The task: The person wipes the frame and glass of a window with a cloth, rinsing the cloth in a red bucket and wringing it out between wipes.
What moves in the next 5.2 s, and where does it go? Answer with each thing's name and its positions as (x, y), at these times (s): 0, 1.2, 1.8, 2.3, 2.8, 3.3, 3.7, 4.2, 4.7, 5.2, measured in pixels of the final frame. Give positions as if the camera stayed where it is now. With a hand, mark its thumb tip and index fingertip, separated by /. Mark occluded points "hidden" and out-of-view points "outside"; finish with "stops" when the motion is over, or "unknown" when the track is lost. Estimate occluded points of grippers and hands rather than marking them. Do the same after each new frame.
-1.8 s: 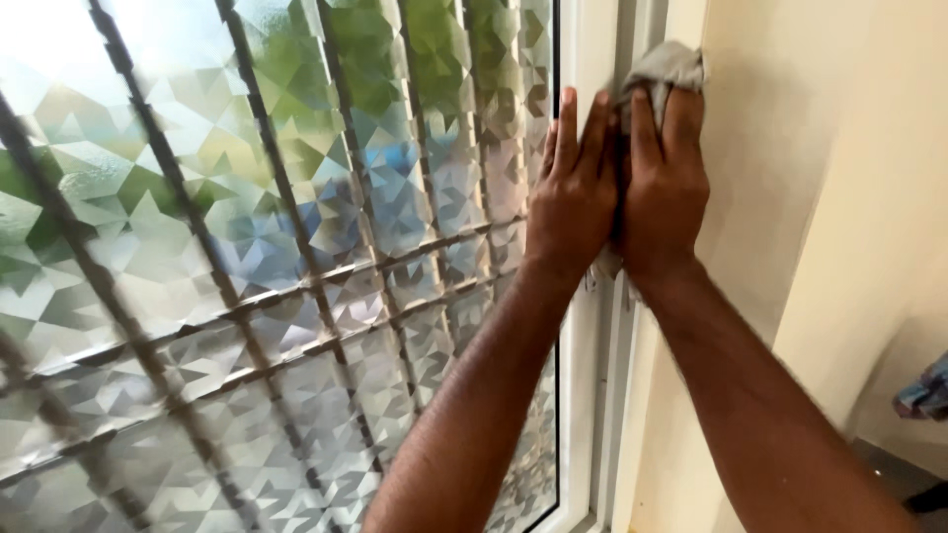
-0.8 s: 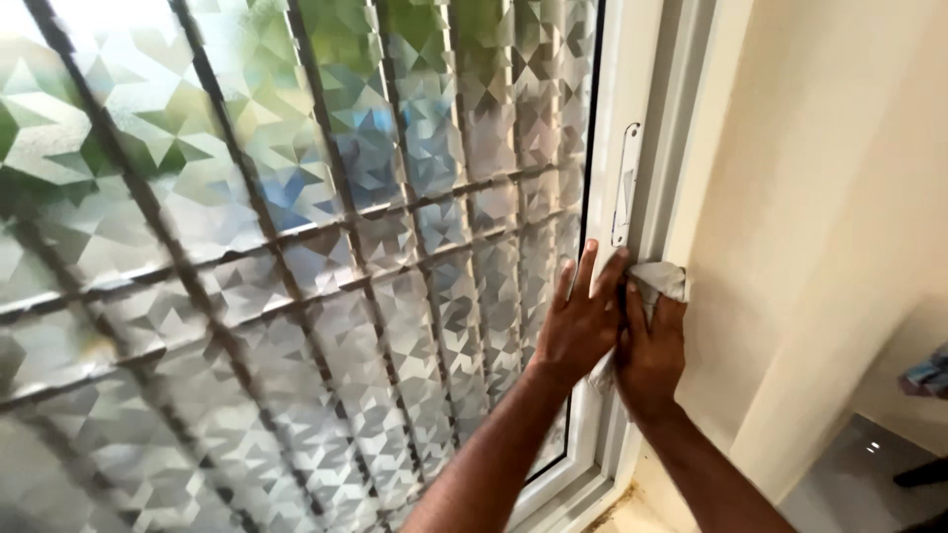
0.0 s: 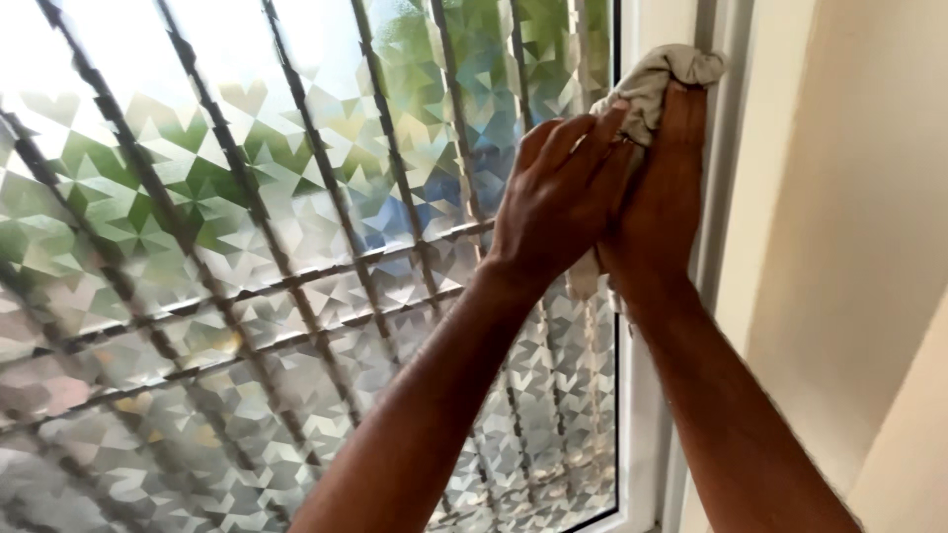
light grey cloth: (640, 126) (474, 324) (396, 85) (467, 76) (469, 115) (461, 144) hidden hidden hidden outside
left hand: (619, 155)/(625, 138) (460, 356)/(460, 340) (334, 117)/(326, 92) (405, 137)/(386, 88) (421, 208)/(414, 176) (442, 215)/(438, 198) (506, 269)/(467, 225) unknown
right hand: (606, 128)/(676, 81) (455, 347)/(470, 311) (378, 62)/outside (417, 95)/(410, 32) (433, 147)/(418, 98) (431, 174)/(411, 133) (425, 267)/(418, 223) unknown

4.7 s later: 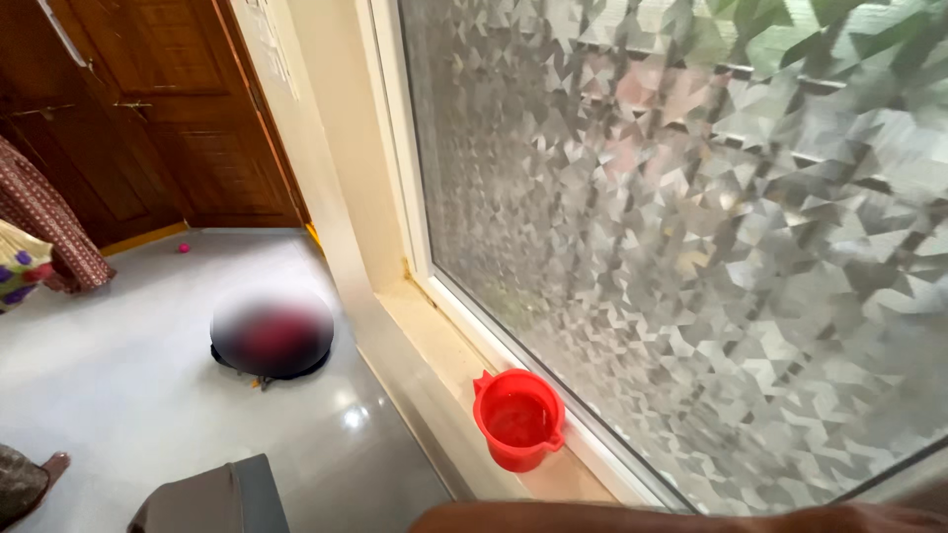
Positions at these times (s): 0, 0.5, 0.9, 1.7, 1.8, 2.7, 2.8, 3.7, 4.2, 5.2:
light grey cloth: hidden (632, 400) (572, 365) hidden hidden (537, 379) (533, 376) (530, 389) (529, 388) (540, 353)
right hand: (834, 461)/(894, 431) (639, 440)/(675, 403) (578, 387)/(594, 363) (538, 417)/(545, 401) (540, 409)/(541, 406) (539, 392)/(543, 376) (538, 394)/(544, 371) (538, 397)/(544, 391) (536, 406)/(545, 395) (566, 356)/(574, 351)

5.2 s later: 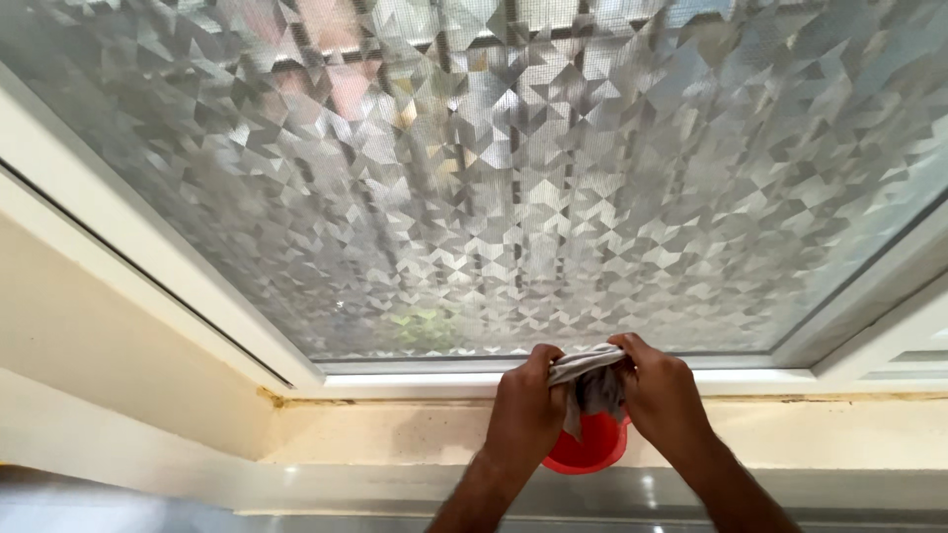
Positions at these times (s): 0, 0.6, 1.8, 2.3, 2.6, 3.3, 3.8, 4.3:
light grey cloth: (590, 381) (577, 409) hidden hidden hidden hidden hidden hidden
left hand: (558, 374)/(559, 360) (562, 410)/(564, 400) (558, 423)/(555, 422) (558, 427)/(554, 429) (559, 428)/(556, 432) (554, 431)/(554, 431) (555, 432)/(553, 432) (551, 425)/(553, 424)
right hand: (615, 356)/(608, 341) (592, 404)/(570, 384) (571, 410)/(561, 401) (573, 423)/(567, 414) (568, 437)/(568, 421) (564, 425)/(553, 408) (566, 429)/(566, 419) (564, 400)/(549, 402)

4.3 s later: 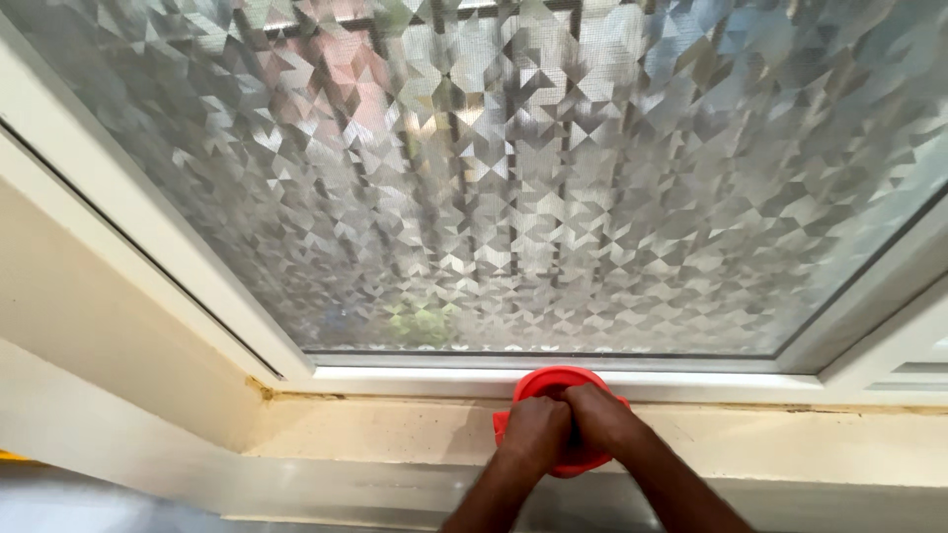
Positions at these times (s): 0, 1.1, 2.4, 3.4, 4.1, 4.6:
left hand: (554, 431)/(556, 430) (543, 377)/(544, 367) (537, 369)/(531, 370) (536, 369)/(530, 374) stops
right hand: (567, 406)/(552, 407) (546, 428)/(550, 423) (554, 434)/(559, 435) (547, 431)/(541, 425) (545, 425)/(548, 427) (549, 442)/(542, 432)

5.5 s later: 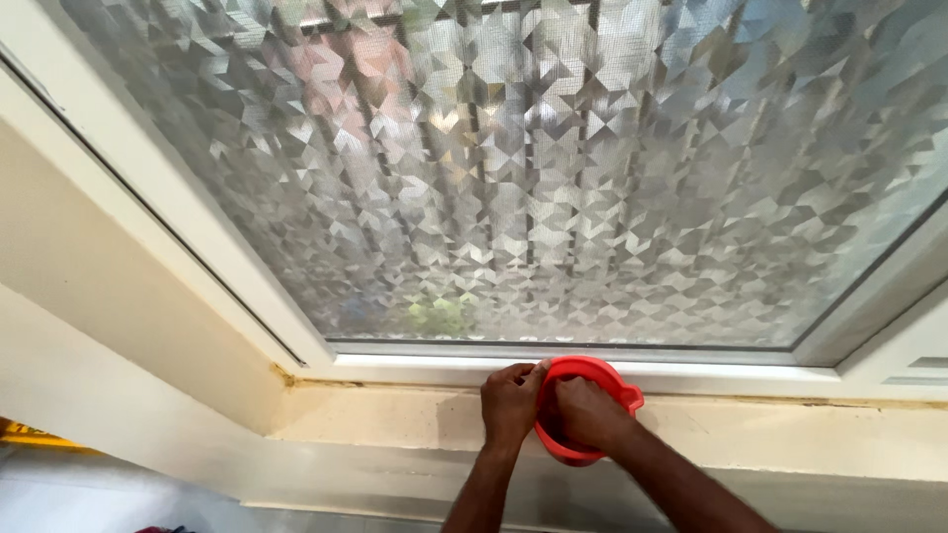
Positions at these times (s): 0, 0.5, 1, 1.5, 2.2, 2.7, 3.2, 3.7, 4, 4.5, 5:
light grey cloth: hidden hidden (562, 417) (590, 390) (568, 391) (572, 397) (579, 399) (570, 401) (573, 399) (584, 379) (588, 384)
left hand: (545, 362)/(539, 371) (546, 360)/(540, 367) (550, 363)/(540, 367) (571, 366)/(569, 362) (568, 377)/(566, 368) (555, 374)/(577, 381) (573, 385)/(576, 385) (559, 390)/(566, 393) (563, 387)/(571, 392) (561, 374)/(572, 362) (567, 375)/(571, 363)
right hand: (556, 419)/(558, 417) (573, 429)/(568, 425) (563, 418)/(563, 411) (591, 391)/(579, 361) (575, 388)/(571, 365) (568, 359)/(563, 377) (572, 362)/(567, 379) (566, 365)/(569, 383) (567, 365)/(573, 383) (573, 358)/(570, 364) (575, 354)/(571, 356)

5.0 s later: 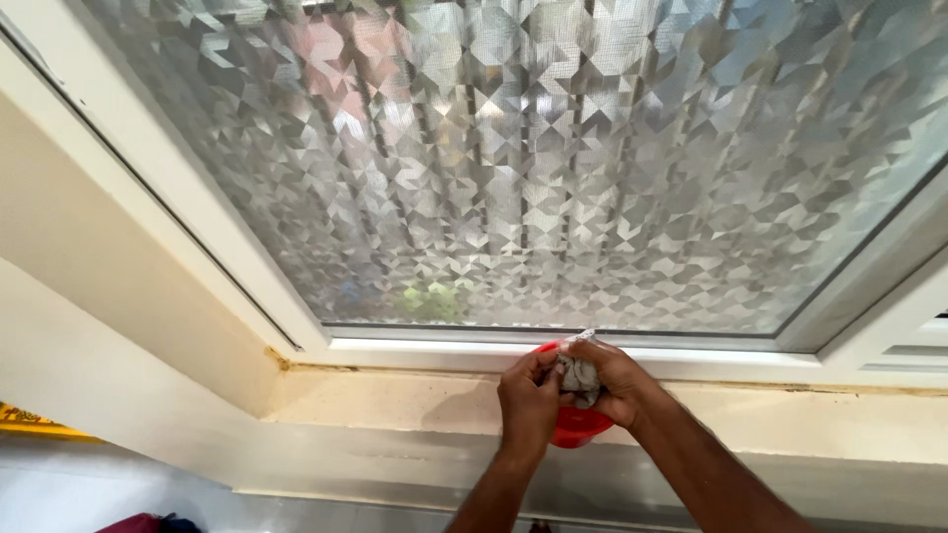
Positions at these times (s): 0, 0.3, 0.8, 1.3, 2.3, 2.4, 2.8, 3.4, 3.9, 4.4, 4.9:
left hand: (559, 364)/(563, 352) (560, 374)/(558, 367) (556, 405)/(558, 404) (554, 399)/(556, 400) (577, 404)/(564, 357) (578, 401)/(573, 366) (575, 403)/(568, 366) (570, 396)/(555, 369) (572, 403)/(553, 374) (572, 403)/(556, 369) (569, 391)/(563, 368)
right hand: (568, 343)/(564, 346) (565, 354)/(566, 347) (551, 359)/(559, 370) (553, 353)/(562, 374) (563, 352)/(563, 346) (566, 356)/(567, 347) (562, 353)/(564, 352) (558, 356)/(552, 368) (567, 350)/(561, 372) (569, 356)/(557, 352) (563, 361)/(561, 344)

